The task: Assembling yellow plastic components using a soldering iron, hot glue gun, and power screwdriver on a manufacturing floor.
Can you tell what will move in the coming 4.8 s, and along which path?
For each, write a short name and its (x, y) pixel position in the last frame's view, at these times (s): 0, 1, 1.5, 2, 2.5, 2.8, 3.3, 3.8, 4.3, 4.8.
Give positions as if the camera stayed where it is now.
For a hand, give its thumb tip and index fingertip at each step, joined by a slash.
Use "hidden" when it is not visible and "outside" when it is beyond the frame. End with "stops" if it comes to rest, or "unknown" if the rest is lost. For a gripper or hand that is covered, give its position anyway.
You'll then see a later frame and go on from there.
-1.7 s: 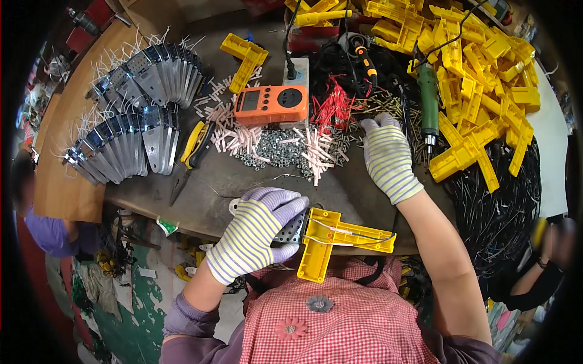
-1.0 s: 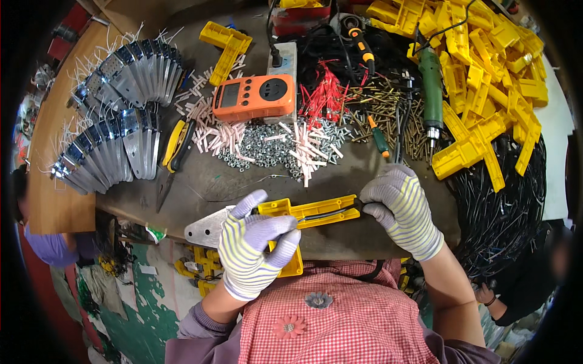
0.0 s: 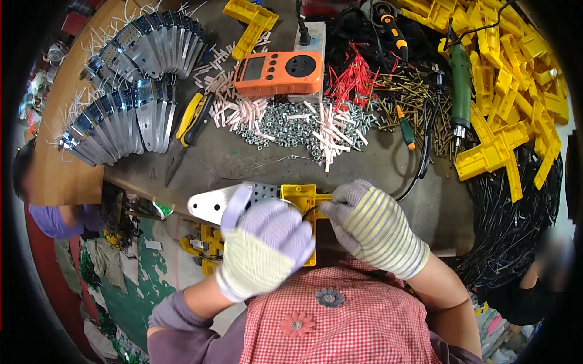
yellow housing with metal heating plate: (284, 202) (283, 205) (272, 202) (269, 206) (280, 203) (282, 199) (271, 206) (286, 208) (307, 207) (310, 207)
yellow T-shaped housing cover: (499, 150) (499, 150) (499, 150) (496, 146) (521, 201) (437, 210) (314, 217) (316, 215) (334, 213) (335, 213)
left hand: (305, 248)/(307, 230) (309, 267)/(306, 241) (303, 263)/(293, 246) (301, 262)/(296, 236) (305, 266)/(301, 232) (304, 255)/(300, 232) (306, 272)/(315, 197) (309, 266)/(334, 206) (319, 269)/(352, 210) (329, 265)/(352, 205)
right hand: (331, 227)/(330, 214) (339, 220)/(323, 202) (307, 224)/(304, 206) (485, 177)/(491, 152) (493, 178)/(514, 156) (388, 208)/(389, 168) (328, 207)/(331, 180) (341, 179)/(359, 180) (385, 126)/(385, 126) (378, 111)/(381, 103)

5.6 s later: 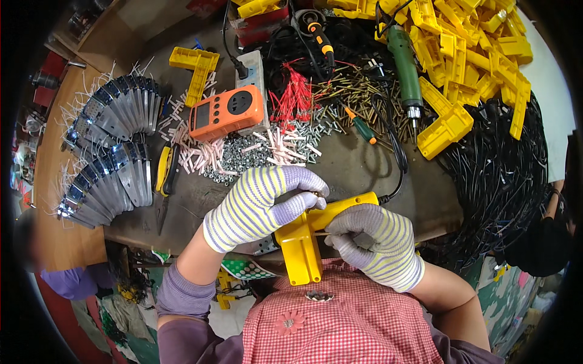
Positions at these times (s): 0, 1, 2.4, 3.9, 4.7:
left hand: (307, 200)/(319, 192) (317, 170)/(318, 164) (288, 207)/(301, 192) (291, 290)/(290, 281) (306, 275)/(302, 261)
right hand: (336, 241)/(338, 227) (335, 252)/(320, 237) (340, 276)/(337, 265) (335, 152)/(324, 143) (369, 191)/(367, 181)

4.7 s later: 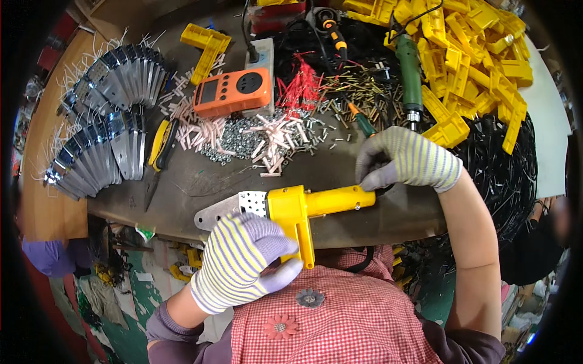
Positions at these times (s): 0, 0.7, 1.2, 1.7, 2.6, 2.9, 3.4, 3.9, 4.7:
yellow housing with metal heating plate: (273, 207) (275, 210) (275, 213) (277, 213) (284, 203) (293, 191) (297, 188) (302, 186) (312, 183)
yellow T-shaped housing cover: (299, 211) (309, 212) (305, 213) (305, 212) (311, 203) (320, 190) (324, 186) (328, 184) (328, 179)
green power screwdriver: (410, 76) (415, 74) (478, 140) (458, 152) (457, 190) (442, 302) (456, 254) outside (294, 346)
left hand: (298, 264)/(296, 248) (351, 216)/(352, 188) (362, 218)/(342, 195) (357, 217)/(339, 193) (356, 201)/(345, 189) (360, 183)/(351, 172) (358, 174)/(354, 169) (366, 176)/(357, 166) (369, 176)/(358, 166)
right hand: (366, 186)/(363, 177) (400, 89)/(421, 66) (495, 163)/(435, 75) (427, 197)/(384, 166) (386, 217)/(405, 152) (420, 335)/(417, 235) (422, 189)/(392, 199) (391, 356)/(372, 303) (330, 307)/(328, 287)

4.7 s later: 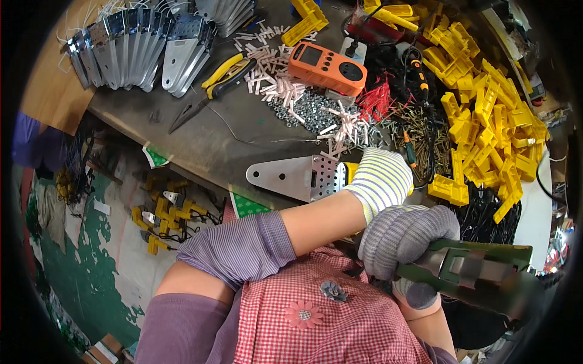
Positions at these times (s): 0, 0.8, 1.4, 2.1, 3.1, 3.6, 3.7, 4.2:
yellow housing with metal heating plate: (344, 179) (343, 209) (343, 208) (332, 186) (312, 194) (314, 193) stops
yellow T-shaped housing cover: (360, 182) (362, 213) (359, 219) (361, 194) (338, 201) stops
green power screwdriver: (455, 268) (483, 163) (466, 169) (441, 212) (426, 209) (426, 208) (426, 210) (417, 204)
left hand: (397, 193)/(389, 181) (339, 229)/(347, 177) (338, 227)/(348, 180) (379, 206)/(403, 165) (289, 212)/(290, 204) (301, 212)/(297, 205) (303, 214)/(299, 206) (303, 205)/(299, 198)
right hand: (446, 254)/(406, 256) (477, 193)/(441, 130) (416, 185)/(408, 144) (481, 210)/(472, 194) (473, 203)/(459, 188) (472, 201)/(459, 185) (472, 202)/(458, 188) (462, 198)/(447, 183)

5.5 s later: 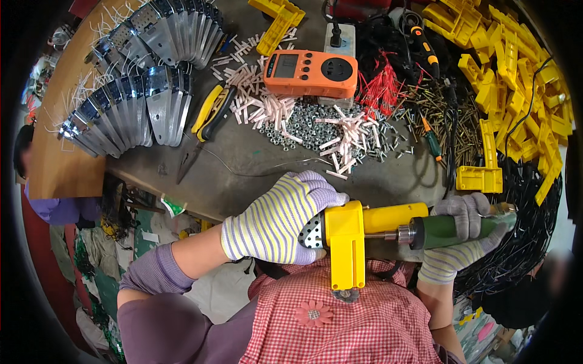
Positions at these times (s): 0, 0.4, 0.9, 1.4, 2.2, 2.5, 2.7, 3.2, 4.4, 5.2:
green power screwdriver: (448, 230) (449, 236) (449, 236) (446, 233) (440, 228) (439, 228) (439, 226) (441, 229) (456, 208) (443, 196)
left hand: (320, 251)/(344, 200) (288, 192)/(288, 174) (303, 227)/(293, 223) (319, 252)/(308, 244) (314, 252)/(309, 240) (315, 251)/(310, 240) (316, 250)/(311, 240) (316, 246)/(315, 235) (287, 208)/(281, 202) (307, 223)/(303, 209)
right hand: (511, 220)/(488, 213) (505, 229)/(486, 201) (502, 226)/(484, 203) (503, 219)/(486, 210) (502, 209)/(489, 203) (501, 207)/(490, 203) (503, 208)/(491, 206) (490, 210)/(480, 205) (520, 206)/(496, 181) (514, 185)/(487, 180)

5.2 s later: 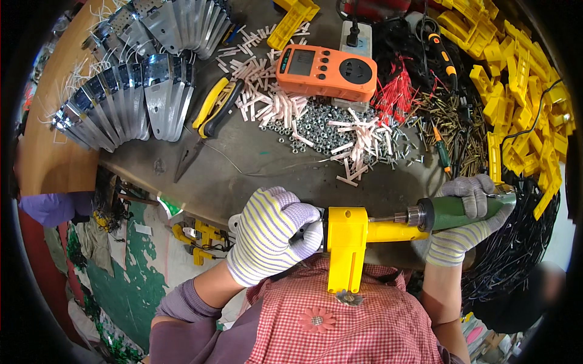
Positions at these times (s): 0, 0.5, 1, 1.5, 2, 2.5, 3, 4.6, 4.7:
yellow housing with metal heating plate: (328, 230) (324, 227) (321, 225) (322, 222) (305, 215) (326, 213) (327, 206) (368, 216) (370, 209)
yellow T-shaped housing cover: (352, 237) (348, 233) (346, 228) (347, 226) (330, 221) (353, 214) (353, 219) (399, 206) (400, 196)
green power screwdriver: (454, 210) (451, 206) (454, 199) (450, 189) (472, 175) (523, 178) (517, 203) stops
yellow and black needle-nose pliers: (208, 119) (208, 119) (208, 119) (208, 119) (208, 119) (208, 119) (207, 130) (500, 293) (395, 233)
left hand: (313, 229)/(311, 215) (317, 250)/(328, 190) (310, 246)/(338, 195) (302, 251)/(341, 190) (294, 241)/(321, 187) (312, 236)/(334, 182) (297, 237)/(280, 182) (330, 243)/(325, 236) (334, 240)/(329, 234)
right hand: (518, 201)/(493, 195) (513, 200)/(491, 176) (519, 182)/(492, 176) (517, 169)/(489, 164) (514, 167)/(485, 139) (515, 202)/(531, 176) (222, 122)/(196, 118) (410, 270)/(448, 224) (394, 255)/(405, 215)

